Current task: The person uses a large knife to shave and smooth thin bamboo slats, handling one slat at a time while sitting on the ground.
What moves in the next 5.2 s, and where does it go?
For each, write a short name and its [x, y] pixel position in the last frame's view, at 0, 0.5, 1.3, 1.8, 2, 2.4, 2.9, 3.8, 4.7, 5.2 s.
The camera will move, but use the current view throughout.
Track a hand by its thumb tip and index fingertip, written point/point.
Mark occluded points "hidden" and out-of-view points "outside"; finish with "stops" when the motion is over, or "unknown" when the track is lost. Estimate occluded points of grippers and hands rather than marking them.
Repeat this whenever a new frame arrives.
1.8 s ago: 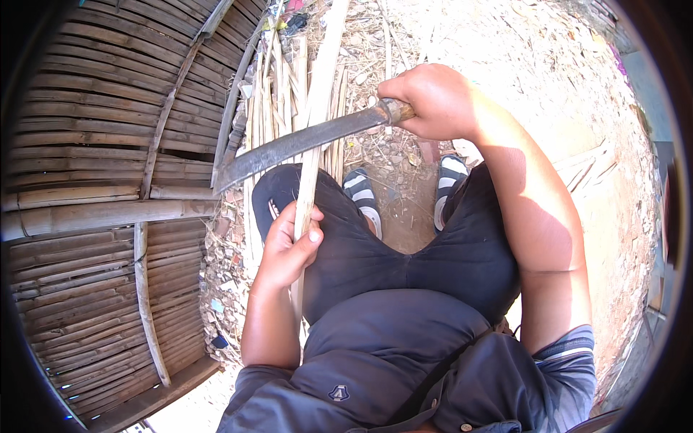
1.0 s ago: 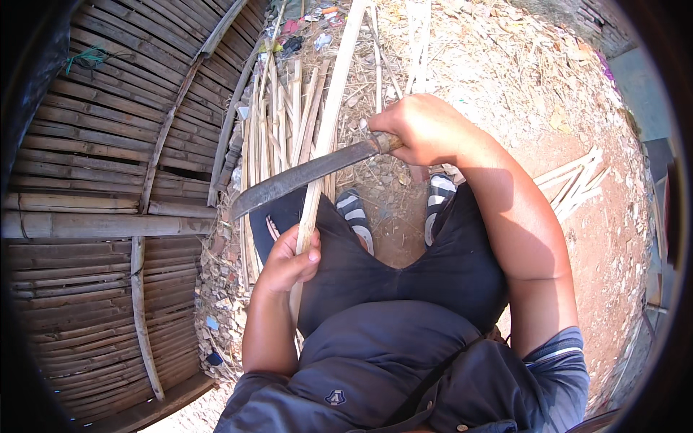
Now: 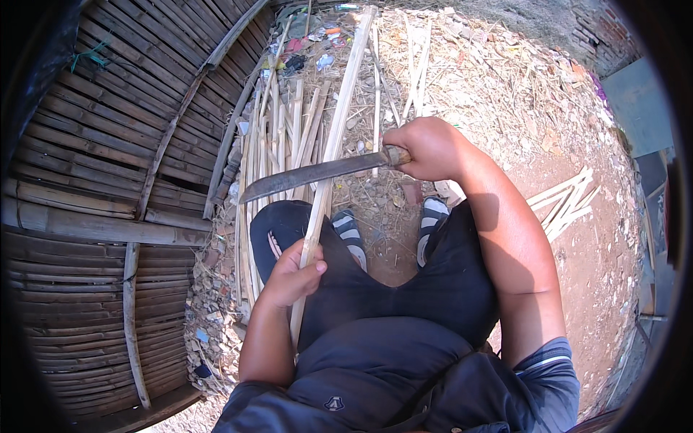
large knife with wooden handle: [325, 170] [324, 166] [346, 97] [351, 93] [333, 157] [340, 142] [338, 138] [366, 75] [330, 162] [330, 169]
long thin bamboo slat: [331, 152] [310, 136] [318, 131] [325, 129] [323, 132] [318, 133] [325, 133] [325, 136] [316, 139] [318, 139]
left hand: [325, 265]/[317, 257] [314, 269]/[289, 259] [316, 266]/[289, 254] [313, 262]/[290, 255] stops
right hand: [400, 163]/[399, 149] [404, 156]/[396, 139] [406, 129]/[410, 112] [417, 123]/[422, 111] [408, 150]/[404, 136] [407, 155]/[407, 138] [406, 155]/[407, 139] [412, 124]/[416, 110] [399, 163]/[397, 146] [399, 165]/[397, 147]

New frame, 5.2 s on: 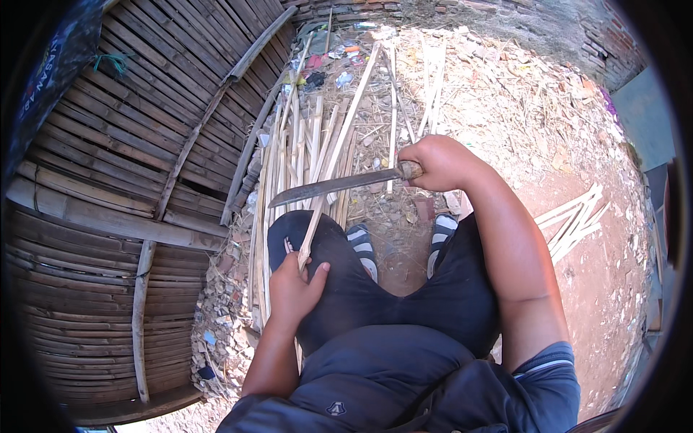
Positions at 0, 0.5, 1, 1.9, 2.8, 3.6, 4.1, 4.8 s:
large knife with wooden handle: [346, 182] [345, 190] [345, 168] [339, 99] [357, 45] [351, 63] [350, 74] [280, 222]
long thin bamboo slat: [336, 154] [337, 155] [333, 152] [320, 147] [323, 171] [262, 202] [285, 157] [272, 186]
left hand: [325, 265]/[306, 262] [325, 266]/[306, 261] [326, 265]/[307, 260] [316, 265]/[300, 263] [312, 306]/[306, 292] [306, 300]/[303, 299] [296, 286]/[311, 289] [287, 277]/[291, 285]
right hand: [411, 180]/[409, 163] [410, 189]/[403, 170] [408, 179]/[410, 164] [381, 150]/[390, 140] [336, 101]/[339, 102] [350, 112]/[357, 113] [370, 118]/[381, 114] [336, 193]/[321, 180]

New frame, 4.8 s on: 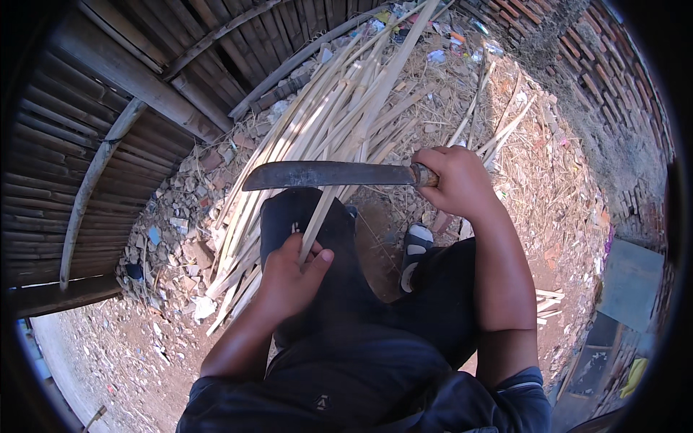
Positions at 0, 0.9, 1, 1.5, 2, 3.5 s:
large knife with wooden handle: [340, 174] [377, 167] [381, 165] [398, 116] [412, 107] [411, 130]
long thin bamboo slat: [358, 130] [404, 136] [398, 132] [379, 137] [381, 139] [396, 157]
left hand: [324, 248]/[315, 252] [334, 252]/[331, 260] [334, 246]/[333, 255] [323, 244]/[325, 258] [323, 244]/[326, 258] [350, 272]/[327, 262]
right hand: [424, 185]/[419, 164] [451, 194]/[458, 181] [452, 190]/[457, 174] [457, 165]/[458, 146] [465, 166]/[472, 153] [473, 183]/[478, 169]

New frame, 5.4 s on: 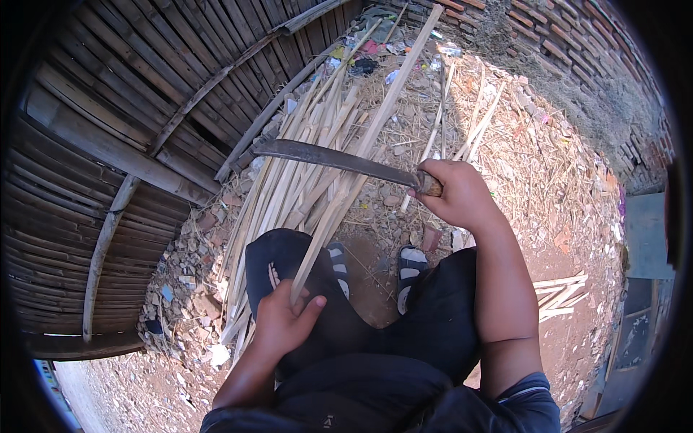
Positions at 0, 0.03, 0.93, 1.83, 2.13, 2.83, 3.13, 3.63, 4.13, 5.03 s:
large knife with wooden handle: [349, 162] [344, 179] [339, 206] [346, 183] [375, 133] [343, 189] [385, 129] [381, 129] [374, 133] [397, 118]
long thin bamboo slat: [363, 149] [366, 150] [375, 163] [375, 167] [374, 167] [374, 171] [378, 172] [376, 172] [373, 168] [379, 170]
right hand: [421, 196]/[426, 177] [418, 200]/[423, 181] [415, 211]/[416, 193] [416, 205]/[420, 187] [425, 177]/[435, 164] [406, 216]/[414, 198] [425, 181]/[435, 168] [422, 185]/[430, 169] [420, 184]/[427, 166] [438, 171]/[447, 160]

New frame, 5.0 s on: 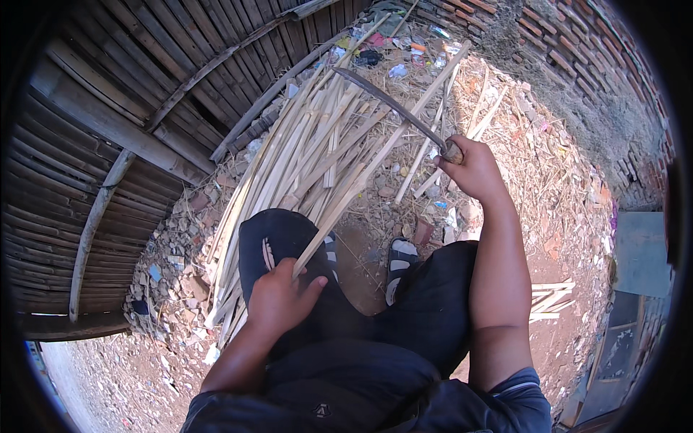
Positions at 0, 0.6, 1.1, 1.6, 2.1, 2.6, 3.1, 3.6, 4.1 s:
large knife with wooden handle: [398, 108] [379, 124] [388, 115] [386, 116] [391, 110] [391, 114] [386, 113] stops
long thin bamboo slat: [377, 158] [376, 148] [375, 142] [377, 141] [377, 142] [376, 141] [377, 140] [370, 135] [370, 135]
right hand: [435, 164]/[445, 153] [422, 174]/[432, 162] [426, 169]/[434, 154] stops

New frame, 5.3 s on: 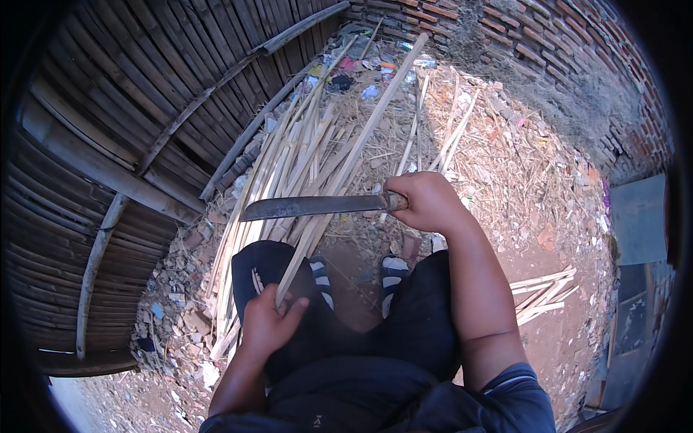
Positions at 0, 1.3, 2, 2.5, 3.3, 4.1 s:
large knife with wooden handle: [323, 205] [380, 115] [355, 138] [367, 130] [330, 186] [333, 179]
right hand: [394, 208]/[392, 190] [412, 167]/[422, 154] [404, 183]/[409, 166] [409, 179]/[417, 167] [398, 202]/[398, 186] [400, 199]/[399, 182]

